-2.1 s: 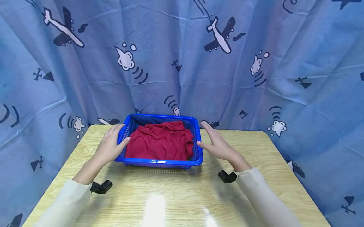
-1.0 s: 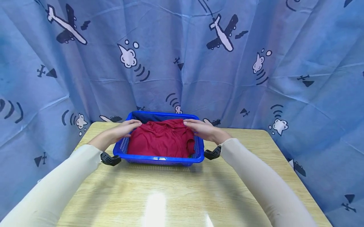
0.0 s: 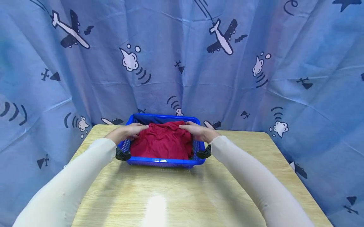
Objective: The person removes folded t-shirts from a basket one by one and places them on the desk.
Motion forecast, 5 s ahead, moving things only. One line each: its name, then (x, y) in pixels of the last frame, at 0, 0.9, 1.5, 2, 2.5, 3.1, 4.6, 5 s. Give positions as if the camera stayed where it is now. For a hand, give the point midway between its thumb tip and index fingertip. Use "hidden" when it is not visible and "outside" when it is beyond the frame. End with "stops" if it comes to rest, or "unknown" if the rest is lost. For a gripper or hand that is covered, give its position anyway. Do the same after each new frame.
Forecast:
red folded t-shirt: (162, 141) (162, 142) (162, 141) (163, 141) (163, 141) (161, 142) (160, 134) (160, 136)
left hand: (152, 126) (153, 135) (151, 137) (152, 144) (153, 142) (153, 140) (148, 127) (149, 129)
right hand: (189, 124) (187, 134) (188, 134) (189, 129) (183, 132) (180, 131) (187, 123) (186, 126)

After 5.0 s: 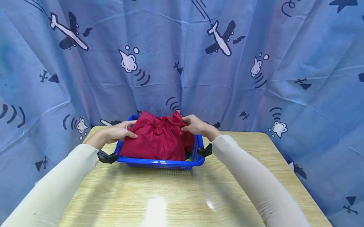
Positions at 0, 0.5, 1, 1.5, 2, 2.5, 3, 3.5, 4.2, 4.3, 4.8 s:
red folded t-shirt: (159, 137) (155, 141) (155, 142) (161, 136) (174, 126) (194, 112) (218, 116) (232, 123) (233, 128) (232, 131) (233, 135)
left hand: (148, 131) (148, 134) (148, 134) (151, 126) (161, 115) (177, 102) (201, 105) (216, 114) (218, 121) (217, 124) (220, 127)
right hand: (185, 127) (180, 137) (180, 135) (190, 123) (203, 110) (224, 97) (246, 102) (256, 112) (257, 119) (255, 123) (255, 126)

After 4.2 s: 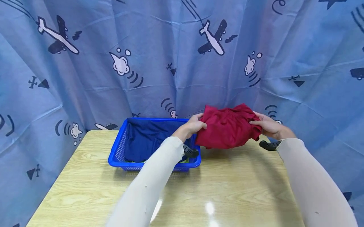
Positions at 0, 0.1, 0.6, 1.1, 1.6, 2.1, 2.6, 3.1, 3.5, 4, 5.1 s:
red folded t-shirt: (228, 128) (227, 131) (228, 135) (227, 143) (225, 148) (221, 152) stops
left hand: (213, 121) (212, 124) (215, 127) (217, 133) (215, 131) (209, 127) (200, 132) (184, 135) (175, 135) (161, 131) (140, 125)
right hand: (252, 117) (250, 122) (251, 125) (249, 132) (252, 132) (248, 129) (234, 133) (220, 136) (213, 136) (200, 133) (185, 124)

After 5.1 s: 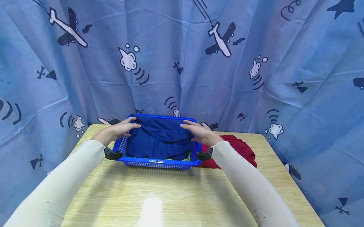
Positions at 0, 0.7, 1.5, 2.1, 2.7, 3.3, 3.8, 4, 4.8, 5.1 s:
navy blue folded t-shirt: (159, 139) (159, 139) (162, 139) (159, 139) (162, 138) (166, 134) (169, 132) (173, 131) (200, 130) (206, 128)
left hand: (145, 122) (147, 124) (147, 125) (154, 132) (153, 128) (152, 126) (149, 124) (151, 123) (164, 121) (171, 120)
right hand: (189, 123) (191, 125) (190, 125) (181, 135) (182, 131) (189, 129) (193, 126) (196, 125) (214, 121) (221, 121)

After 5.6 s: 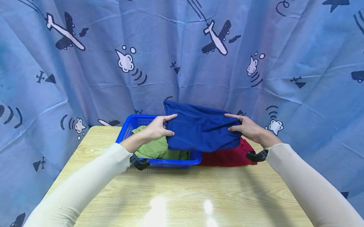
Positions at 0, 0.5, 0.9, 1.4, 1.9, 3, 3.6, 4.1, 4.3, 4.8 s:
navy blue folded t-shirt: (203, 127) (215, 132) (225, 138) (235, 143) (247, 149) (260, 177) (262, 189) (259, 189) stops
left hand: (182, 124) (194, 128) (204, 133) (215, 138) (227, 146) (234, 173) (236, 189) stops
right hand: (231, 122) (242, 126) (250, 130) (260, 135) (270, 141) (285, 166) (287, 178) (286, 180) stops

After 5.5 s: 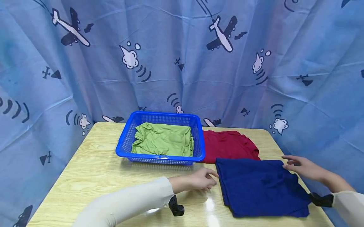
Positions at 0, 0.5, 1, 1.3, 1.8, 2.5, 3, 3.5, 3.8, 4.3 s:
left hand: (224, 180) (217, 168) (195, 151) (186, 147) (170, 137) (156, 133) (152, 135) (152, 134) (151, 133) (154, 137)
right hand: (288, 160) (262, 150) (239, 146) (226, 144) (204, 133) (186, 134) (186, 132) (186, 133) (183, 135) (182, 135)

